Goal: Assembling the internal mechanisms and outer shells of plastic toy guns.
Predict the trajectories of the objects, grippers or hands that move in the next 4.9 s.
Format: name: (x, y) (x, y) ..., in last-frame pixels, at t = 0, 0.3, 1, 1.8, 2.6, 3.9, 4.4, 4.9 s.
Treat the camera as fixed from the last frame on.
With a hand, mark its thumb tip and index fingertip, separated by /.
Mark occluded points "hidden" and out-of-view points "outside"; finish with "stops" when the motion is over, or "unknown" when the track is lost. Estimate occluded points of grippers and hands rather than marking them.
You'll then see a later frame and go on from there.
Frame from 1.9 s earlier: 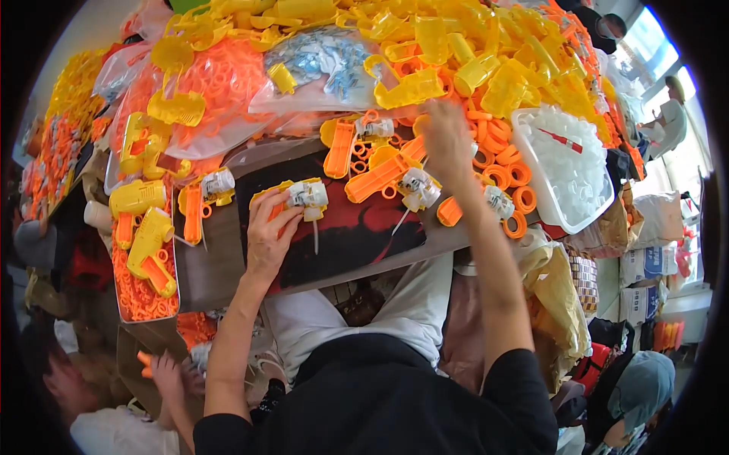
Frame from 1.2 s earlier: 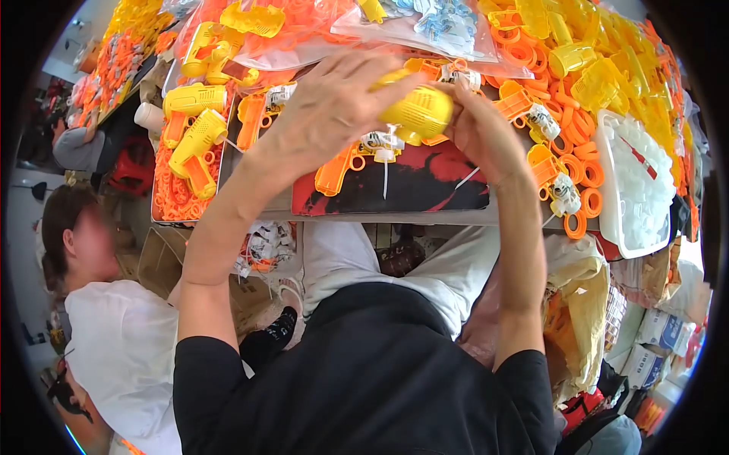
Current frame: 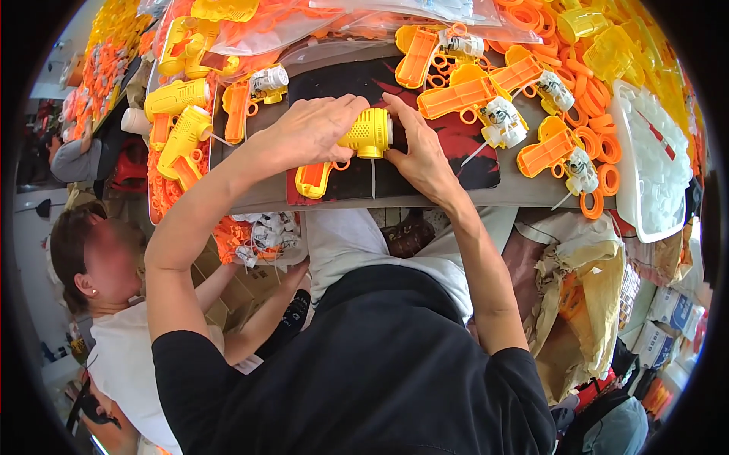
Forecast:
yellow toy gun shell half: (351, 133) (354, 135) (352, 138) (353, 138) (349, 138) (355, 140) (364, 141) (358, 132)
left hand: (345, 151)/(363, 109) (342, 152)/(358, 110) (344, 155)/(369, 112) (342, 158)/(372, 109) (338, 158)/(364, 111) (343, 163)/(367, 112) (360, 159)/(401, 92) (329, 144)/(307, 118)

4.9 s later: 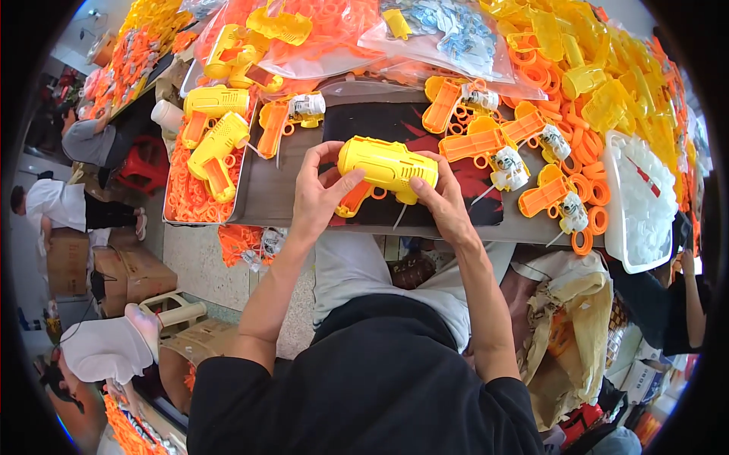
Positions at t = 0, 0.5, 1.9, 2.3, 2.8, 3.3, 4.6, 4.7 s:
open toy gun body with orange grip and white mechanism: (376, 182) (377, 179) (381, 183) (391, 171) (404, 160) (397, 153) (351, 154) (352, 156)
yellow toy gun shell half: (385, 166) (386, 163) (382, 175) (392, 160) (410, 150) (403, 144) (349, 146) (351, 148)
left hand: (360, 172)/(342, 147) (367, 168)/(345, 134) (385, 202)/(374, 155) (376, 193)/(370, 133) (418, 180)/(425, 110) (411, 178)/(412, 107) (346, 190)/(345, 104) (347, 196)/(346, 107)
right hand: (412, 177)/(414, 154) (410, 182)/(412, 159) (402, 180)/(401, 160) (411, 192)/(425, 130) (430, 149)/(438, 139) (414, 140)/(426, 132) (406, 200)/(409, 162) (407, 202)/(410, 163)

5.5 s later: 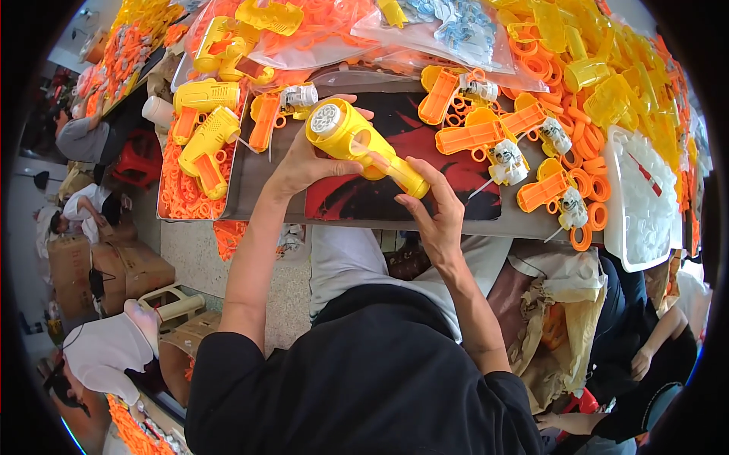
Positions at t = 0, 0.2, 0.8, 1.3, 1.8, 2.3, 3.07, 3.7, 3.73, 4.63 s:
open toy gun body with orange grip and white mechanism: (359, 144) (375, 140) (334, 120) (330, 112) (388, 174) (388, 174) (352, 135) (352, 121) (352, 121) (382, 175)
yellow toy gun shell half: (360, 139) (374, 133) (336, 110) (334, 101) (384, 155) (384, 155) (359, 123) (358, 114) (357, 115) (393, 164)
large tan and brown woven sack: (556, 328) (556, 328) (556, 328) (556, 328) (540, 313) (549, 312) (549, 306) stops
left hand: (361, 172)/(355, 99) (377, 166)/(374, 101) (346, 113)/(355, 92) (338, 102)/(342, 79) (506, 267)/(522, 268) (449, 305)/(474, 305) (351, 136)/(339, 99) (362, 138)/(363, 98) (362, 137)/(362, 98) (385, 189)/(414, 146)
right hand: (398, 198)/(412, 160) (411, 198)/(428, 161) (378, 235)/(384, 217) (474, 420)/(476, 413) (490, 277)/(509, 273) (466, 298)/(480, 306) outside (379, 167)/(372, 159) (379, 167)/(373, 159) (425, 173)/(421, 154)

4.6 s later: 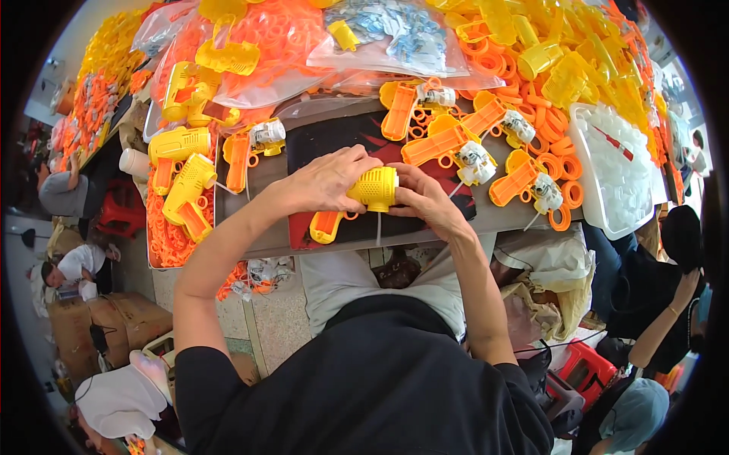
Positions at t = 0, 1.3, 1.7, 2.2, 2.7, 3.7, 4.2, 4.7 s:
open toy gun body with orange grip and white mechanism: (353, 199) (318, 114) stops
yellow toy gun shell half: (362, 187) (320, 105) stops
open toy gun body with orange grip and white mechanism: (411, 104) (405, 108) (403, 106) (343, 142) (355, 168) (348, 165) stops
left hand: (359, 211)/(379, 165) (412, 120)/(403, 76) (409, 118)/(392, 77) (344, 160)/(331, 112) (352, 183)/(348, 137) (366, 207)/(369, 198) (384, 193)/(381, 185) (386, 194)/(385, 185)
right hand: (394, 189)/(388, 171) (439, 87)/(433, 76) (468, 110)/(475, 93) (428, 143)/(438, 117) (592, 137)/(590, 120) (405, 198)/(406, 177) (404, 200)/(411, 178) (397, 205)/(403, 183)

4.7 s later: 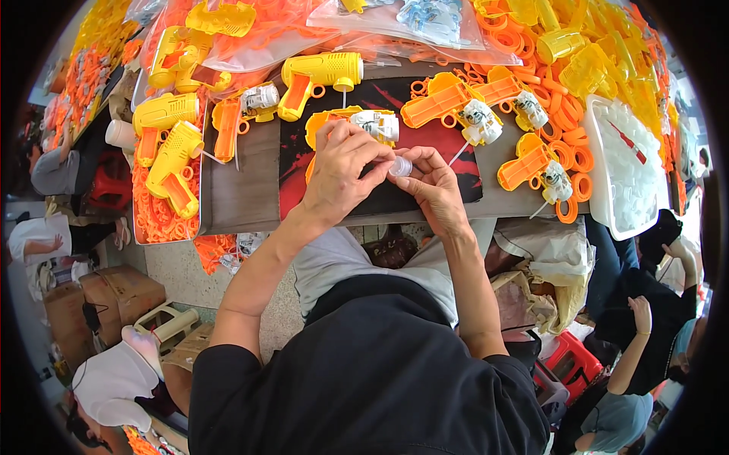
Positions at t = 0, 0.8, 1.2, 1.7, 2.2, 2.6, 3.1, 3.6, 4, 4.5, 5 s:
open toy gun body with orange grip and white mechanism: (349, 131) (343, 135) (339, 136) (340, 134) (331, 136) (341, 133) (352, 134) (351, 132) (350, 133) (353, 132) (359, 127)
small translucent white cap: (400, 167) (385, 172) (378, 169) (361, 165) (353, 168) (368, 154) (385, 147) (382, 148) (380, 149) (378, 150) (376, 156)
left hand: (388, 166)/(388, 157) (384, 179)/(387, 158) (372, 177)/(383, 155) (364, 171)/(366, 152) (354, 172)/(358, 150) (363, 161)/(366, 146) (369, 157)/(384, 143) (366, 158)/(380, 148) (369, 156)/(390, 148) (348, 153)/(355, 137) (352, 165)/(362, 134)
right hand: (399, 179)/(407, 156) (391, 178)/(393, 167) (381, 177)/(385, 168) (395, 155)/(402, 140) (372, 128)/(379, 108) (372, 126)/(378, 107) (371, 129)/(377, 111) (370, 129)/(377, 111) (375, 127)/(378, 111) (365, 130)/(375, 112) (369, 134)/(377, 117)

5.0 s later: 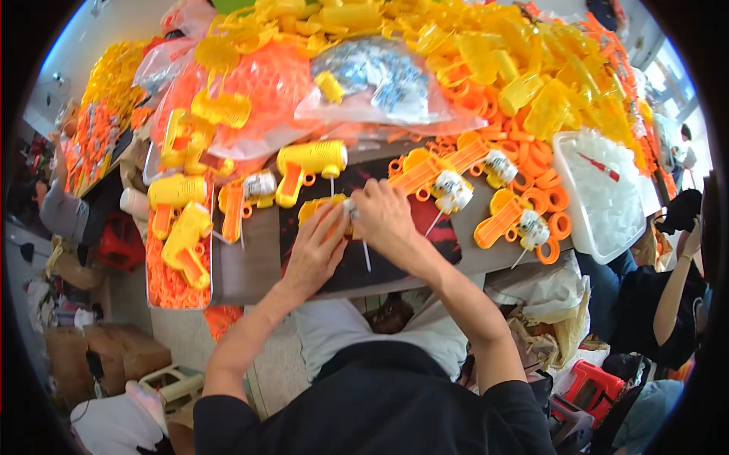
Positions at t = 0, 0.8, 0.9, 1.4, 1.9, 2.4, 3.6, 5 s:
open toy gun body with orange grip and white mechanism: (339, 215) (320, 247) (320, 247) (320, 247) (328, 255) (333, 249) (323, 243) (326, 258)
small translucent white cap: (361, 234) (358, 243) (358, 243) (359, 245) (359, 247) (359, 249) (361, 250) hidden
yellow toy gun shell half: hidden (492, 39) (447, 63) (335, 226) (339, 227) (328, 218) (297, 52) hidden
yellow toy gun shell half: (221, 108) (221, 108) (221, 108) (221, 108) (221, 108) (221, 108) (221, 108) (328, 232)
left hand: (342, 243)/(348, 215) (338, 249)/(332, 213) (321, 223)/(307, 185) (334, 244)/(344, 192) (339, 249)/(355, 206) (330, 245)/(343, 191) (319, 72)/(305, 28) (353, 210)/(352, 213)
right hand: (355, 214)/(360, 197) (481, 47)/(483, 41) (447, 84)/(447, 73) (397, 237)/(393, 207) (372, 246)/(366, 196) (373, 247)/(364, 198) (382, 249)/(371, 204) (374, 249)/(369, 199)

